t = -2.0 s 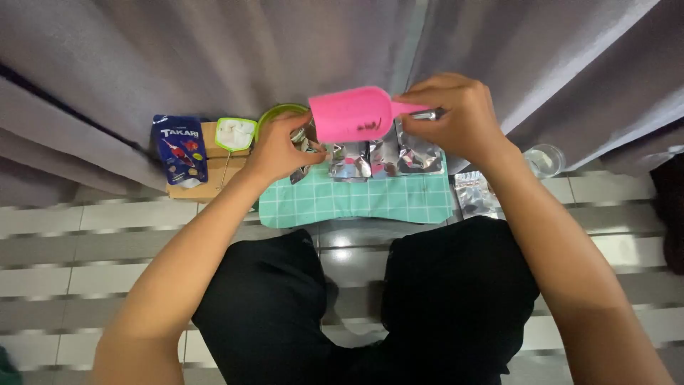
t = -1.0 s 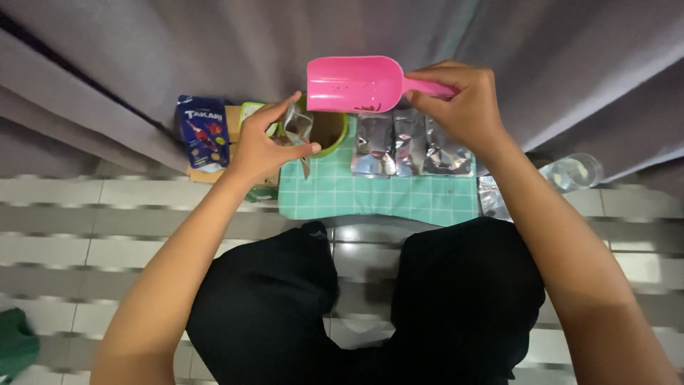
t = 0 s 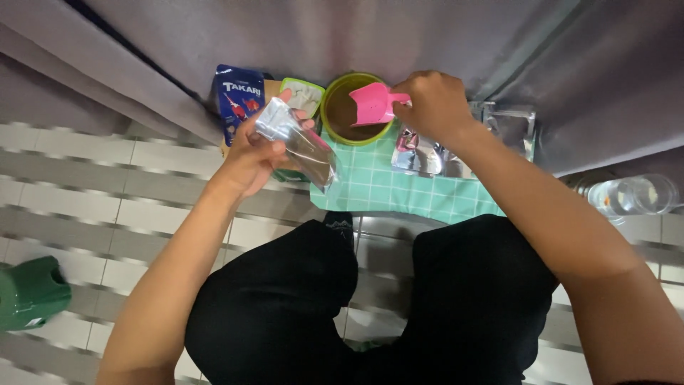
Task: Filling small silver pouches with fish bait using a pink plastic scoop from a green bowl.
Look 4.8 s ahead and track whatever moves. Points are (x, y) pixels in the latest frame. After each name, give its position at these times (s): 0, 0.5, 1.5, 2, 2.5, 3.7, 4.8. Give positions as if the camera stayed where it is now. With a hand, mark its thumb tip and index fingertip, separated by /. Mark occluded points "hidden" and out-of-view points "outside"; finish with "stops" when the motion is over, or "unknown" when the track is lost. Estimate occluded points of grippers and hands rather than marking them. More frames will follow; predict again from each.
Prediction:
pink plastic scoop: (374, 104) (368, 98) (363, 106) (367, 105) (374, 97) (376, 93) (393, 109)
small silver pouch: (298, 142) (305, 150) (303, 151) (300, 141) (297, 139) (300, 148) (323, 145)
left hand: (282, 147)/(287, 93) (284, 147)/(296, 96) (306, 169)/(309, 110) (313, 166)/(304, 108) (318, 160)/(303, 109) (318, 166)/(305, 115) (338, 165)/(338, 110)
right hand: (405, 105)/(395, 91) (401, 105)/(392, 86) (395, 111)/(389, 96) (401, 115)/(399, 101) (409, 115)/(410, 101) (419, 115)/(420, 97) (444, 127)/(446, 108)

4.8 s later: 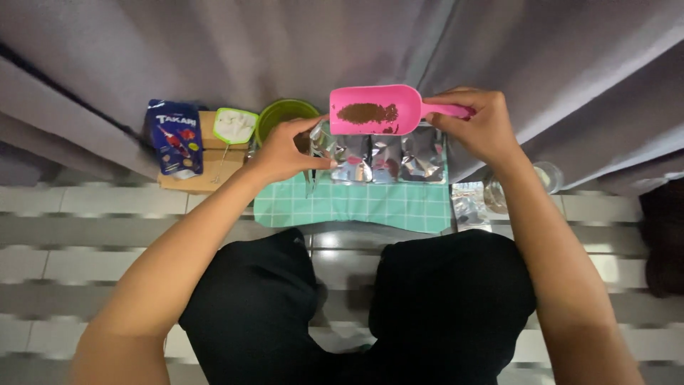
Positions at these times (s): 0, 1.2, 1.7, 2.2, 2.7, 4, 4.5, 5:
left hand: (334, 165)/(327, 117) (339, 171)/(336, 126) stops

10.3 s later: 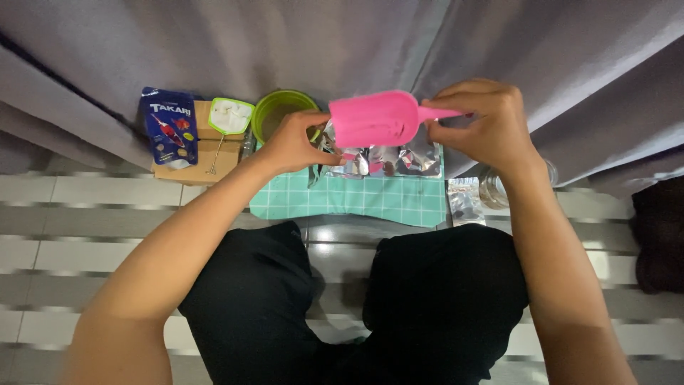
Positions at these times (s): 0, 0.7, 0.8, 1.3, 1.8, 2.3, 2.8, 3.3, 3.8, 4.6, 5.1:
pink plastic scoop: (379, 118) (379, 120) (379, 117) (382, 108) (383, 100) (374, 105) (359, 103) (348, 108) (362, 103) (356, 109) (351, 111)
small silver pouch: (322, 145) (322, 145) (321, 145) (323, 143) (309, 138) (305, 136) (309, 137) stops
left hand: (341, 162)/(340, 125) (341, 162)/(340, 125) (341, 162)/(341, 125) (338, 163)/(338, 119) (317, 156)/(310, 105) (322, 157)/(303, 105) (324, 157)/(308, 107) (324, 157)/(310, 105) stops
right hand: (428, 116)/(428, 105) (426, 118)/(425, 103) (427, 118)/(428, 104) (428, 114)/(429, 103) (420, 108)/(417, 89) (397, 105)/(389, 94) (379, 104)/(383, 103) (370, 109)/(371, 106) (385, 102)/(382, 94) (381, 109)/(374, 100) (378, 114)/(371, 105)

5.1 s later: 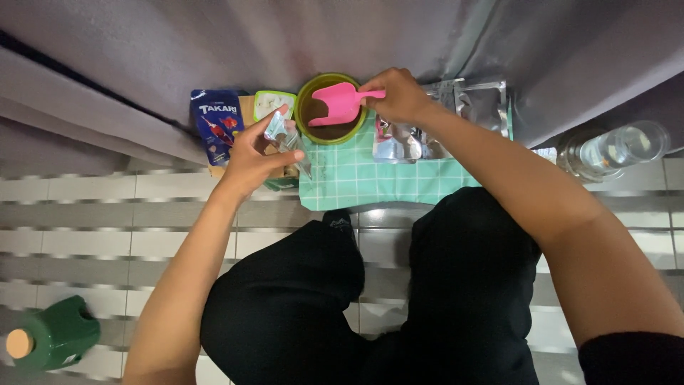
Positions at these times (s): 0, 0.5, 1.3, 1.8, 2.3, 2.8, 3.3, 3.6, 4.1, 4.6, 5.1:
pink plastic scoop: (339, 104) (340, 101) (347, 97) (345, 102) (347, 93) (375, 76) (382, 85) (383, 97) (377, 98) stops
small silver pouch: (285, 139) (283, 138) (282, 139) (282, 139) (284, 140) (301, 132) (315, 131) (319, 133) (317, 134) (320, 135) (323, 136)
left hand: (301, 160)/(288, 108) (300, 158)/(286, 108) (299, 159)/(285, 109) (300, 161)/(285, 109) (302, 163)/(287, 110) (316, 157)/(306, 99) (327, 157)/(322, 102) (330, 159)/(324, 102) (332, 158)/(329, 104) (336, 157)/(331, 103) (339, 158)/(332, 102)
right hand: (368, 103)/(360, 94) (373, 103)/(368, 93) (391, 98)/(387, 93) (389, 102)/(385, 97) (394, 96)/(390, 90) (438, 88)/(428, 77) (448, 92)/(442, 78) (443, 100)/(439, 82) (434, 104)/(432, 81) (435, 106)/(429, 79) (429, 104)/(428, 77)

